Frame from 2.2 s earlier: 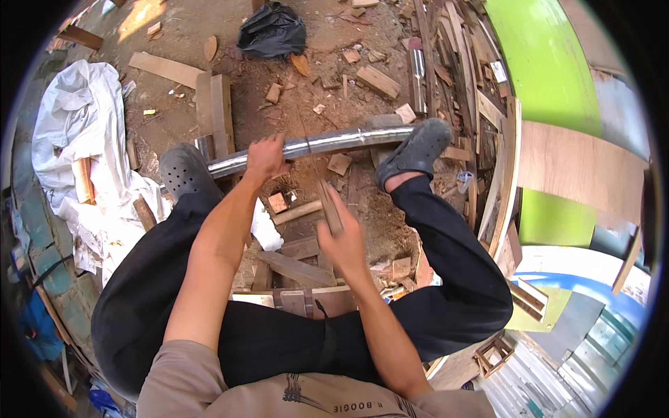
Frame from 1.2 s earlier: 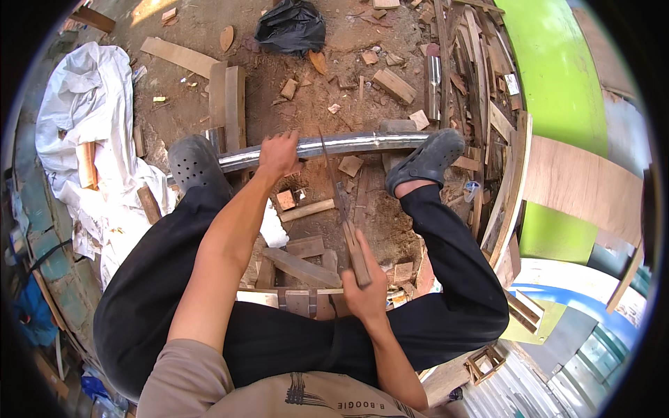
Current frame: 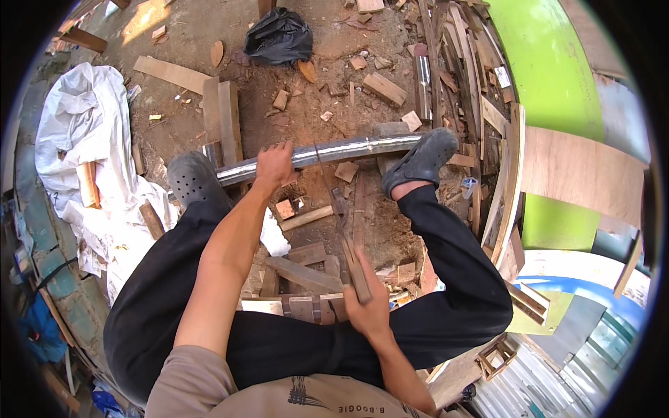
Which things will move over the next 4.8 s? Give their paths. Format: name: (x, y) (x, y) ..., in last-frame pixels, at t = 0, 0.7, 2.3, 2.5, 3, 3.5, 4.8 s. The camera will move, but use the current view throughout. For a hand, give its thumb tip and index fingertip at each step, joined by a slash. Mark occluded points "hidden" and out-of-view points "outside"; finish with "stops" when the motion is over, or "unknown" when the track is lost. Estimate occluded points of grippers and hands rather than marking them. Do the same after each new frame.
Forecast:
hand saw with wooden handle: (341, 231) (331, 178) (333, 184) (339, 230) (372, 272) (421, 247) (392, 228)
left hand: (296, 174)/(290, 148) (299, 172)/(294, 145) (299, 180)/(293, 155) (294, 172)/(287, 147) (296, 170)/(287, 141) (338, 220)/(341, 193) (317, 175)/(299, 148)
right hand: (349, 274)/(354, 235) (338, 236)/(345, 201) (338, 245)/(346, 210) (340, 269)/(351, 230) (380, 327)/(396, 286) (417, 314)/(436, 276) (397, 284)/(413, 256)

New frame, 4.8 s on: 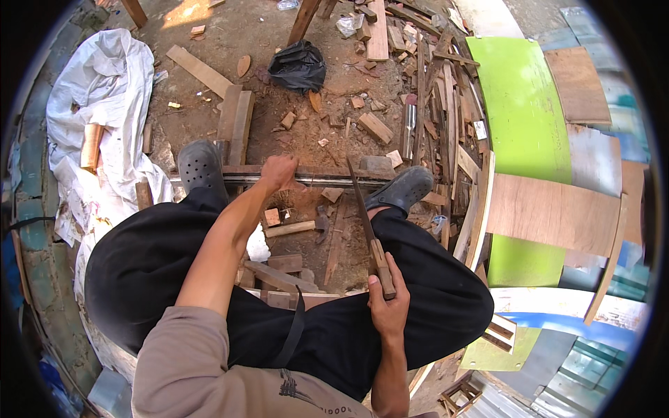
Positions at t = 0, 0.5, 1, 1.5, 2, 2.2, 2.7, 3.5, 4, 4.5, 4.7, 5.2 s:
hand saw with wooden handle: (369, 230) (361, 230) (367, 232) (351, 234) (336, 225) (334, 226) (331, 229) (323, 205) (330, 212) (321, 180) (329, 231) (328, 181)
right hand: (371, 278)/(386, 257) (364, 279)/(382, 253) (367, 279)/(385, 254) (352, 280)/(368, 255) (335, 269)/(350, 246) (335, 270)/(349, 246) (331, 274)/(344, 250) (324, 242)/(335, 220) (328, 244)/(339, 221) (319, 219)/(331, 200) (325, 257)/(337, 232) (325, 217)/(336, 198)

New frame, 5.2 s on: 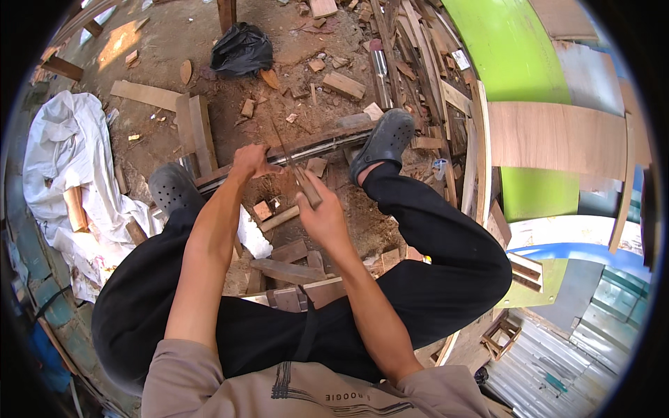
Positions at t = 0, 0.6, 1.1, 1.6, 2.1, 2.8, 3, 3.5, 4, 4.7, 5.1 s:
hand saw with wooden handle: (293, 164) (299, 208) (296, 175) (291, 172) (303, 210) (288, 183) (297, 181) (288, 161) (291, 190) (365, 213) (334, 222)
left hand: (279, 174)/(263, 154) (274, 178)/(261, 158) (277, 176)/(263, 156) (277, 177)/(264, 156) (274, 176)/(262, 157) (279, 175)/(265, 158) (282, 174)/(268, 157) (281, 176)/(267, 159) (278, 175)/(263, 158) (298, 203)/(304, 178) (264, 176)/(251, 151)
right hand: (300, 204)/(308, 178) (307, 242)/(314, 213) (307, 216)/(314, 187) (301, 218)/(307, 187) (316, 249)/(316, 211) (309, 220)/(310, 188) (313, 225)/(315, 193) (303, 212)/(306, 181) (311, 239)/(312, 205) (380, 267)/(388, 232) (349, 272)/(355, 241)

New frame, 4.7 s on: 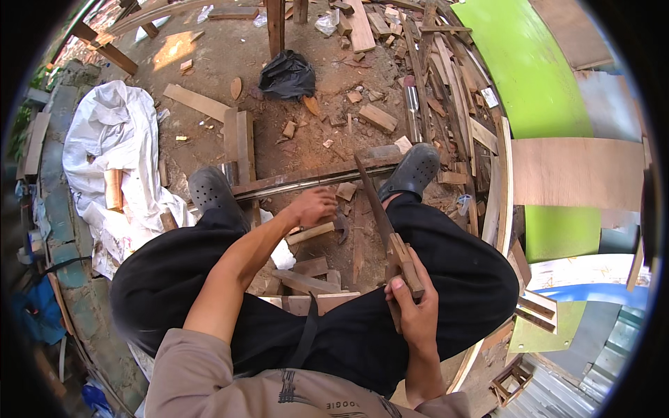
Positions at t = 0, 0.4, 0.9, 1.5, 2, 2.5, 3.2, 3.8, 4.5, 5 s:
hand saw with wooden handle: (386, 229) (357, 235) (354, 232) (347, 224) (344, 224) (330, 193) (326, 202) (336, 224) (324, 177) (319, 178)
left hand: (329, 223)/(338, 200) (301, 193)/(293, 168) (292, 186)/(288, 173) (315, 188)/(305, 165) (319, 205)/(302, 165) (316, 206)/(299, 166) (312, 207)/(295, 168) unknown
right hand: (393, 279)/(405, 250) (364, 281)/(374, 256) (358, 280)/(371, 253) (357, 268)/(368, 245) (358, 268)/(368, 245) (337, 224)/(346, 205) (333, 236)/(340, 213) (341, 255)/(349, 231) (328, 209)/(336, 190) (326, 209)/(333, 189)

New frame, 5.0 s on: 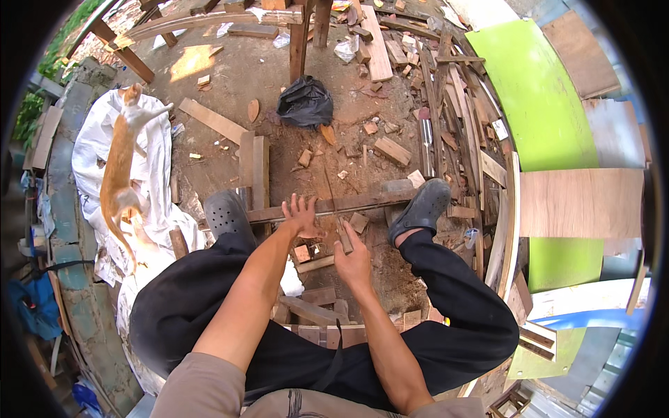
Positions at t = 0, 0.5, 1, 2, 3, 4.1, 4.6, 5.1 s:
hand saw with wooden handle: (336, 212) (341, 214) (340, 221) (346, 252) (356, 261) (342, 224) (338, 233) (350, 261)
right hand: (341, 244)/(349, 224) (345, 249)/(352, 229) (346, 253)/(354, 231) (348, 281)/(355, 255) (358, 296)/(364, 268) (346, 263)/(354, 241) (346, 271)/(354, 246) (356, 292)/(360, 263)

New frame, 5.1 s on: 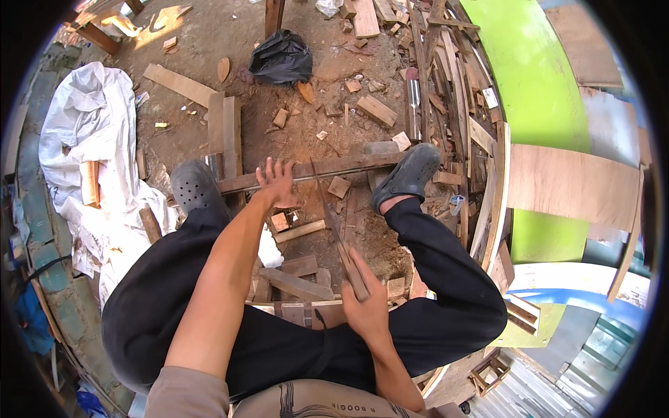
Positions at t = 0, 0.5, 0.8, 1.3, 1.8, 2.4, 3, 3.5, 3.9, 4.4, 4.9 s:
hand saw with wooden handle: (336, 234) (340, 245) (321, 196) (328, 215) (349, 235) (403, 269) (371, 261) (368, 262) (361, 261) (359, 258) (392, 244)
right hand: (343, 269)/(346, 237) (344, 280)/(348, 248) (335, 238)/(339, 209) (338, 259)/(343, 226) (359, 287)/(373, 253) (393, 319)/(417, 282) (364, 309)/(382, 276) (358, 312)/(378, 277) (352, 311)/(368, 279) (361, 305)/(376, 276) (383, 294)/(398, 269)

